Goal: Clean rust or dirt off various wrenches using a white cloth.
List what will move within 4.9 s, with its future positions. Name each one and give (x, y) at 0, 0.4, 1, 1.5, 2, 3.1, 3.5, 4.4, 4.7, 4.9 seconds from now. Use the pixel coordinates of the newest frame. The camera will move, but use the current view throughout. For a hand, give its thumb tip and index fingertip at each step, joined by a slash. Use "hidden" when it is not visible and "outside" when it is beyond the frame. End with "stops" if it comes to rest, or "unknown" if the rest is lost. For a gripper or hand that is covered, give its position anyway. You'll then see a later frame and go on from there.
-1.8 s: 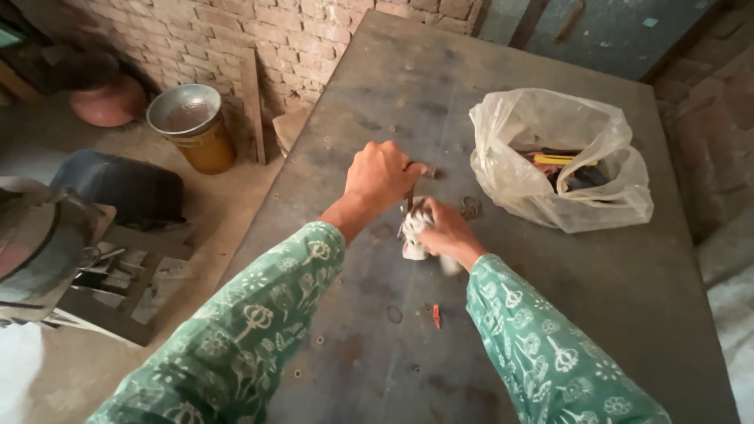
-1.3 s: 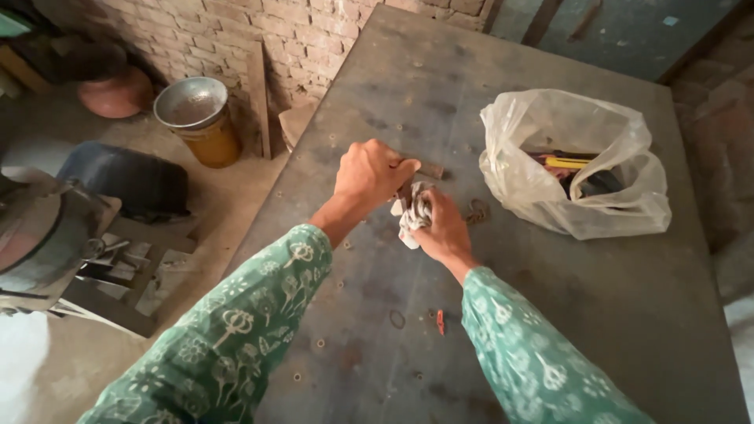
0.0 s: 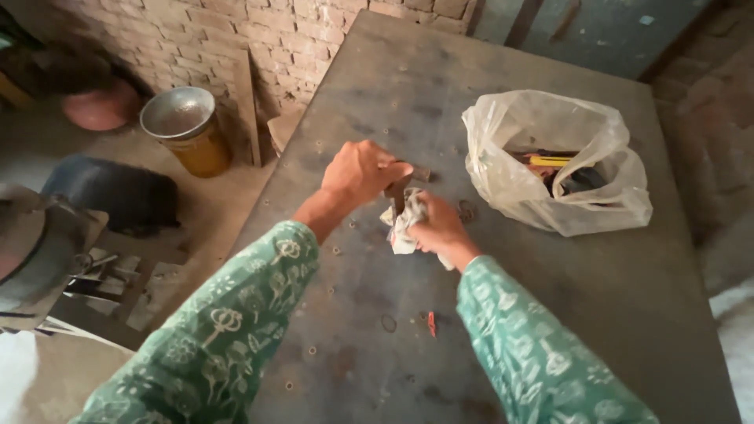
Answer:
rusty flat wrench: (398, 198) (401, 217) (386, 200) (385, 202) (385, 195) (391, 203) (393, 203) (385, 209) (375, 206) (368, 216)
white cloth rag: (408, 221) (412, 219) (399, 231) (396, 213) (393, 226) (402, 249) (400, 237) (418, 243) (442, 232) (441, 238)
left hand: (406, 168)/(392, 182) (416, 189)/(421, 178) (386, 168)/(388, 162) (385, 169)/(393, 144) (387, 171)/(394, 158) (395, 178)/(398, 170) (404, 176)/(376, 172) (395, 175)/(373, 180) (366, 158)/(348, 177) (370, 164)/(351, 181)
right hand: (413, 223)/(416, 202) (424, 205)/(421, 186) (407, 229)/(411, 206) (404, 209)/(405, 183) (396, 215)/(400, 194) (408, 236)/(403, 219) (408, 233)/(404, 209) (424, 225)/(427, 204) (443, 221)/(456, 201) (438, 211)/(461, 218)

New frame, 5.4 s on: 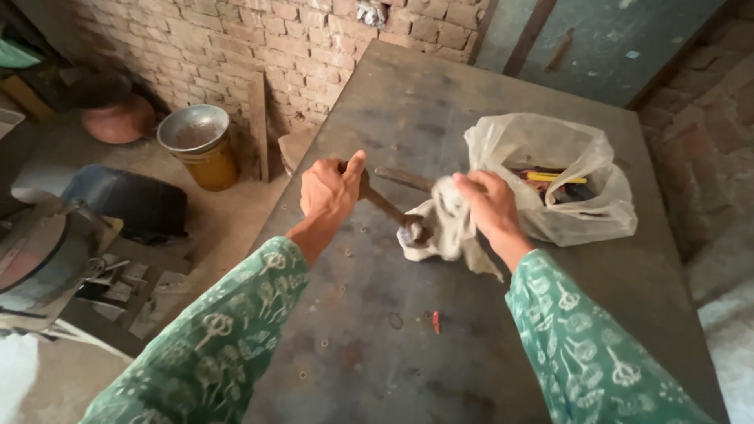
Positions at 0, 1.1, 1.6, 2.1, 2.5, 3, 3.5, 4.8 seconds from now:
rusty flat wrench: (381, 203) (399, 190) (408, 193) (426, 182) (411, 211) (398, 213) (376, 219) (406, 207)
white cloth rag: (448, 227) (430, 235) (441, 203) (445, 187) (464, 204) (465, 245) (441, 194) (422, 205)
left hand: (365, 155)/(351, 177) (375, 153)/(361, 181) (406, 216)/(395, 222) (425, 205)/(403, 204) (409, 232)/(388, 237) (407, 229)/(383, 247) (379, 240)/(357, 256) (395, 152)/(422, 206)
right hand: (454, 183)/(460, 190) (454, 208)/(438, 184) (455, 182)/(441, 160) (463, 147)/(457, 146) (466, 196)/(463, 174) (467, 212)/(460, 190) (472, 192)/(466, 166) (445, 176)/(441, 150)

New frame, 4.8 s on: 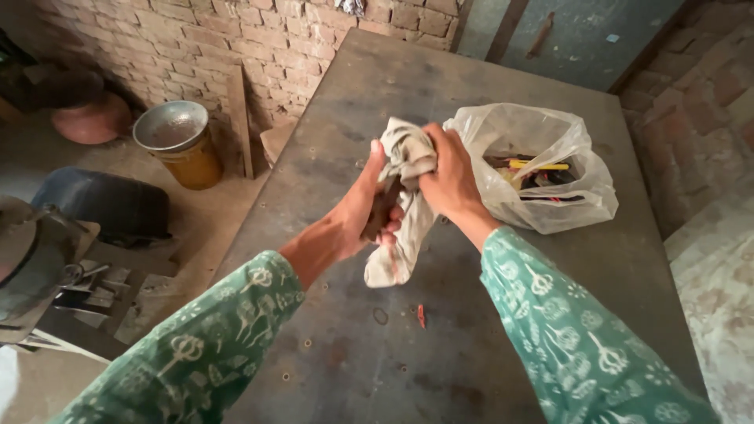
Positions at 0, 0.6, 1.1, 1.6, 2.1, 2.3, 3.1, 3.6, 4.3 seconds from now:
rusty flat wrench: (385, 200) (387, 202) (383, 185) (391, 186) (394, 181) (418, 175) (453, 198) (537, 235) (579, 248)
white cloth rag: (403, 198) (414, 200) (412, 195) (433, 202) (443, 230) (417, 218) (437, 183) (496, 199) (534, 238)
left hand: (371, 143)/(402, 198) (384, 145)/(399, 200) (377, 200)/(382, 175) (386, 207)/(388, 187) (393, 201)/(389, 187) (416, 192)/(407, 173) (437, 161)/(430, 158) (487, 165)/(462, 158) (565, 243)/(572, 208)
right hand: (425, 167)/(421, 140) (426, 175)/(420, 141) (411, 177)/(412, 144) (448, 164)/(451, 134) (459, 196)/(466, 177) (445, 152)/(424, 158) (482, 155)/(477, 164) (592, 204)/(559, 180) (612, 216)/(565, 193)

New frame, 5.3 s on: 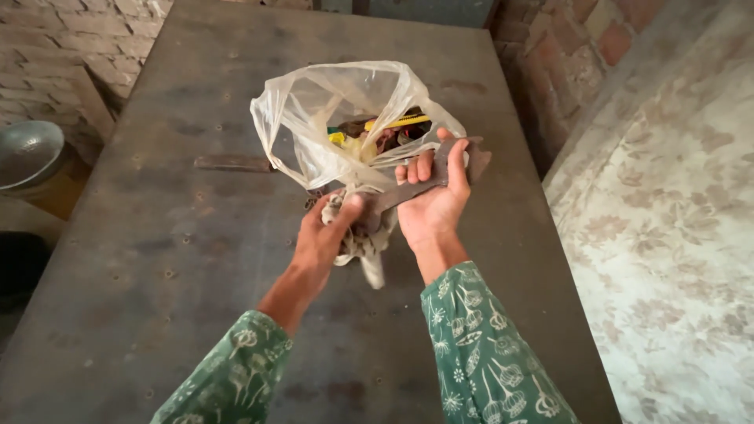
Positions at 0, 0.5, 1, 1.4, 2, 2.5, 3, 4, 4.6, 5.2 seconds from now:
rusty flat wrench: (412, 188) (415, 197) (415, 197) (411, 194) (408, 195) (397, 198) (393, 195) (394, 182) stops
white cloth rag: (357, 231) (343, 224) (310, 209) (347, 252) (331, 242) (321, 252) (328, 218) (342, 251) (338, 264) (347, 260)
left hand: (354, 200)/(352, 193) (371, 212)/(348, 207) (370, 216)/(326, 179) (366, 216)/(352, 214) (308, 226)/(295, 221) (325, 254)/(324, 246) (286, 198)/(273, 180) (363, 228)/(332, 180) (339, 218)/(339, 215) (337, 207)/(343, 205)
right hand: (467, 143)/(441, 134) (472, 149)/(444, 148) (469, 145)/(441, 149) (461, 138)/(431, 144) (451, 144)/(425, 153) (446, 140)/(420, 150) (445, 138)/(417, 148) (447, 127)/(418, 137) (456, 129)/(427, 136) (457, 129)/(428, 136)

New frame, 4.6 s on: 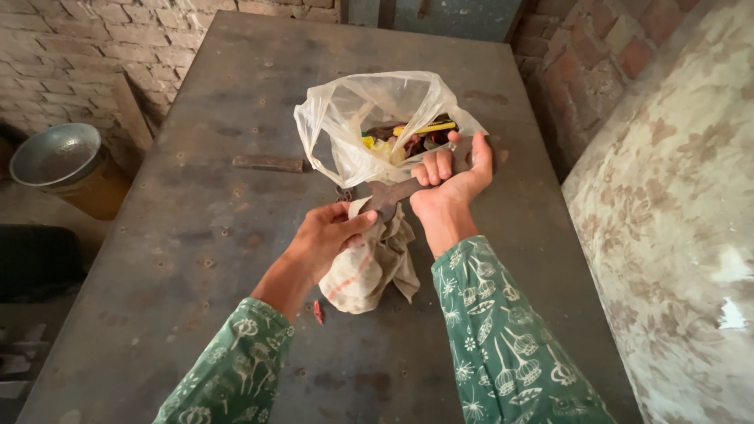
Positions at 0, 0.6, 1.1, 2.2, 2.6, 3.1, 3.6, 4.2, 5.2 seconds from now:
rusty flat wrench: (426, 180) (426, 178) (408, 159) (413, 147) (418, 173) (416, 195) (373, 187) (392, 167) (396, 126)
white cloth rag: (368, 261) (376, 258) (365, 218) (322, 254) stops
translucent plastic bag of tools: (388, 128) (388, 128) (388, 128) (388, 128) (399, 133) (394, 133) (388, 133) (389, 129) (405, 132)
left hand: (372, 216)/(370, 214) (370, 206)/(376, 205) (339, 148)/(342, 148) (312, 218)/(307, 196) (377, 169)/(368, 151) (380, 191)/(358, 151) (322, 176)/(315, 101) (326, 162)/(331, 104) (318, 154)/(334, 103)
right hand: (485, 135)/(457, 141) (487, 134)/(458, 140) (487, 162)/(432, 138) (450, 152)/(418, 135) (426, 151)/(405, 166) (410, 172)/(401, 174) (362, 168)/(351, 168) (393, 146)/(382, 144) (423, 115)/(439, 110)

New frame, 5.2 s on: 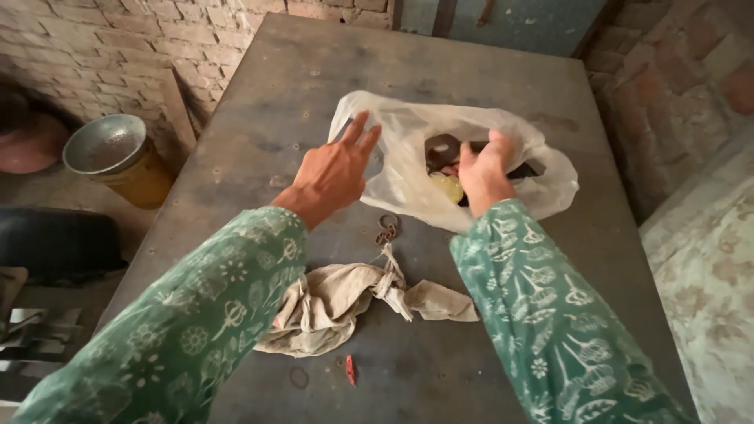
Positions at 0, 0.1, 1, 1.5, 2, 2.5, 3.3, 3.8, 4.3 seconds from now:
white cloth rag: (348, 302) (348, 302) (348, 302) (366, 271) (392, 259) (390, 254) (328, 259) (329, 275) (321, 294)
translucent plastic bag of tools: (452, 160) (450, 162) (436, 178) stops
small rusty chain with ring: (386, 230) (386, 230) (386, 230) (369, 239) (353, 247) (338, 254) hidden hidden hidden
left hand: (351, 182)/(374, 125) (350, 180)/(369, 126) (274, 300)/(298, 246) (301, 240)/(301, 224) (330, 262)/(329, 225) (329, 254)/(345, 224) (327, 240)/(329, 229) (305, 253)/(323, 202) (309, 234)/(314, 213)
right hand: (474, 136)/(492, 130) (508, 118)/(502, 120) (342, 276)/(351, 236) (365, 255)/(363, 228) (387, 258)/(390, 207) (382, 240)/(381, 226) (347, 256)/(340, 205) (340, 270)/(329, 235) (342, 293)/(349, 209)

